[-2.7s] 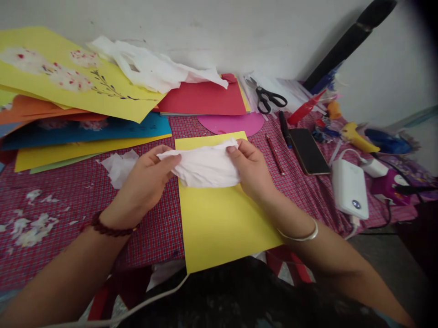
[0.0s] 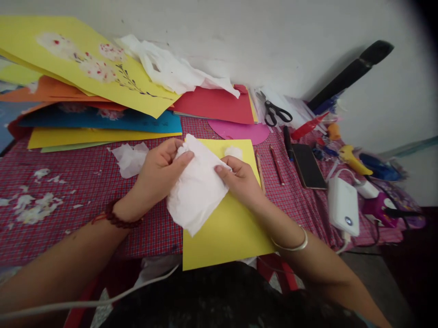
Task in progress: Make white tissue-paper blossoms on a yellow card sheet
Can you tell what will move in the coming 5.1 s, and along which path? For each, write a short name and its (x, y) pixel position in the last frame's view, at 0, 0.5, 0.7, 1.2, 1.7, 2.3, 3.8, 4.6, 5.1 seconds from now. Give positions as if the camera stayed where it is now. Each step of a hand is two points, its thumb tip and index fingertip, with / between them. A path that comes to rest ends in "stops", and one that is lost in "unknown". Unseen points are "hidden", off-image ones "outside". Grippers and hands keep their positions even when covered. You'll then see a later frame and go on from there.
white tissue sheet: (198, 185) (200, 193) (199, 190) (206, 174) (206, 184) (211, 178) (199, 158) (208, 163) (206, 168)
left hand: (195, 152)/(190, 151) (206, 165)/(202, 165) (190, 150)/(183, 154) (202, 169)/(195, 168) (204, 162)/(204, 168) (199, 161)/(199, 157) (208, 197)/(215, 195) (206, 192)/(203, 201) (216, 203)/(207, 209)
right hand: (213, 167)/(217, 173) (217, 172)/(216, 168) (213, 170)/(220, 179) (217, 169)/(219, 171) (216, 164)/(220, 170) (228, 158)/(231, 163) (223, 168)/(217, 179) (220, 170)/(221, 167) (220, 166)/(223, 174)

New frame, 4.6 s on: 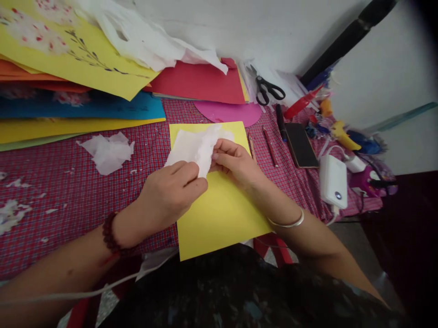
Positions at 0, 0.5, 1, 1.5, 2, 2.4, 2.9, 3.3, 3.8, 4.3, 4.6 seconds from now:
white tissue sheet: (196, 149) (194, 155) (196, 168) (197, 169) (200, 173) (197, 175) (197, 176) (202, 181) (203, 181) (198, 178) (195, 184)
left hand: (197, 181)/(195, 191) (209, 192)/(200, 199) (200, 167)/(190, 172) (200, 168)/(191, 168) (202, 171)/(194, 171) (198, 164)/(194, 158) (195, 161)/(187, 167) (206, 173)/(198, 175) (199, 174)/(204, 171) (196, 170)/(196, 171) (194, 168)/(196, 172)
right hand: (210, 156)/(212, 153) (210, 152)/(214, 161) (198, 171)/(208, 173) (199, 172)/(206, 173) (202, 167)/(211, 168) (205, 161)/(206, 167) (204, 162)/(205, 167) (206, 160)/(205, 163) (205, 160)/(207, 168) (199, 177)/(193, 151) (201, 183)/(189, 152)

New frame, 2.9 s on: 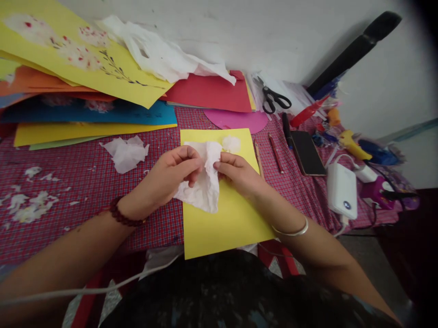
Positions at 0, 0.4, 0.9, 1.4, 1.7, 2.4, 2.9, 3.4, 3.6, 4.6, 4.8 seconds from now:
white tissue sheet: (205, 178) (209, 182) (210, 182) (205, 179) (202, 185) (203, 198) (205, 197) (203, 194) (203, 194) (205, 203) (204, 201)
left hand: (203, 163)/(196, 168) (213, 175)/(205, 177) (206, 176)/(211, 173) (204, 171)/(203, 173) (202, 170)/(203, 173) (203, 163)/(200, 167) (209, 183)/(208, 175) (212, 183)/(208, 179) (212, 183)/(209, 179) (208, 194)/(209, 186) (209, 192)/(209, 183)
right hand: (211, 165)/(212, 170) (213, 162)/(212, 166) (212, 162)/(213, 171) (206, 178)/(202, 155) (208, 184)/(198, 155) (213, 181)/(206, 160) (213, 163)/(219, 174) (210, 177)/(213, 174) (210, 173)/(214, 173) (217, 161)/(214, 171) (218, 169)/(217, 172)

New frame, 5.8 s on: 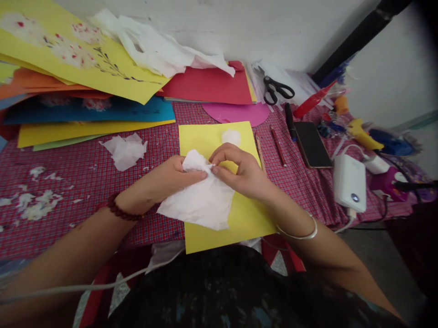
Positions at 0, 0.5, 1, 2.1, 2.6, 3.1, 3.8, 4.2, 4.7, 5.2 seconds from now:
white tissue sheet: (200, 194) (204, 197) (198, 201) (188, 187) (191, 144) (190, 145) (194, 148) (209, 162) (200, 160) (204, 164)
left hand: (208, 179)/(207, 179) (211, 178)/(207, 180) (203, 174)/(200, 173) (186, 165)/(182, 174) (201, 163)/(193, 164) (201, 161)/(196, 162) (202, 164)/(188, 177) (204, 169)/(199, 178) (185, 150)/(179, 158) (192, 151)/(179, 171)
right hand: (213, 168)/(215, 170) (211, 165)/(214, 168) (205, 178)/(204, 183) (202, 172)/(207, 175) (197, 159)/(202, 162) (207, 157)/(210, 162) (198, 162)/(203, 151) (212, 147)/(217, 152) (210, 158)/(211, 160) (203, 157)/(209, 144)

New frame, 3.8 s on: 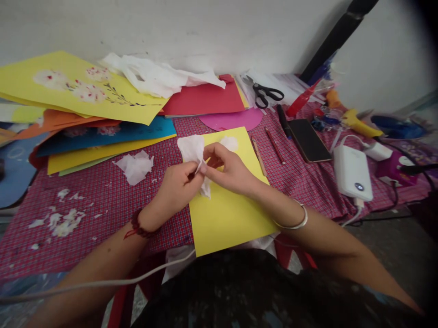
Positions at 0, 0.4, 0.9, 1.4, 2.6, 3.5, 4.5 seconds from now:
white tissue sheet: (195, 158) (210, 168) (202, 168) (205, 171) (234, 127) (282, 105) (206, 206)
white tissue sheet: hidden hidden hidden hidden (194, 154) (172, 121) (187, 133)
left hand: (204, 171)/(193, 184) (206, 175)/(202, 184) (188, 160)/(183, 168) (193, 161)/(184, 179) (176, 144)/(178, 150) (154, 108)/(158, 105) (177, 223)/(175, 208)
right hand: (200, 170)/(204, 159) (211, 155)/(216, 158) (211, 165)/(211, 166) (204, 164)/(209, 152) (242, 124)/(238, 127) (304, 98)/(306, 94) (274, 211)/(262, 204)

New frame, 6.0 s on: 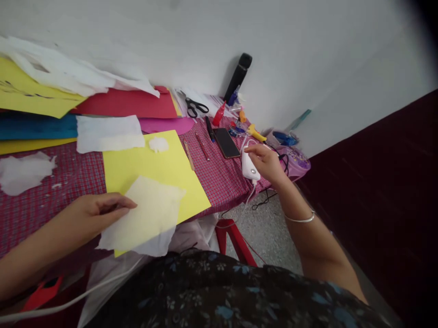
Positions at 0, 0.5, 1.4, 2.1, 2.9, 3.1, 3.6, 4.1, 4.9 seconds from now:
white tissue sheet: (146, 217) (123, 191) (127, 185) (134, 184) (137, 199) (138, 199) (139, 200) (138, 200) (143, 207)
black-handled scissors: (192, 105) (192, 105) (189, 104) (206, 129) (195, 219) (192, 220) (194, 221) (194, 222) (184, 220)
left hand: (133, 207)/(136, 209) (103, 197)/(105, 197) (85, 193)/(102, 187) (120, 214)/(131, 207) (128, 232)/(139, 225) (131, 233)/(141, 226) (135, 232)/(144, 227) (135, 232)/(145, 227) (134, 239)/(146, 235)
right hand: (248, 154)/(241, 153) (211, 148)/(205, 149) (192, 113)/(197, 104) (204, 143)/(201, 130) (200, 230)/(192, 224) (196, 233)/(190, 224) (195, 233)/(191, 225) (192, 236)/(190, 226) (180, 234)/(181, 233)

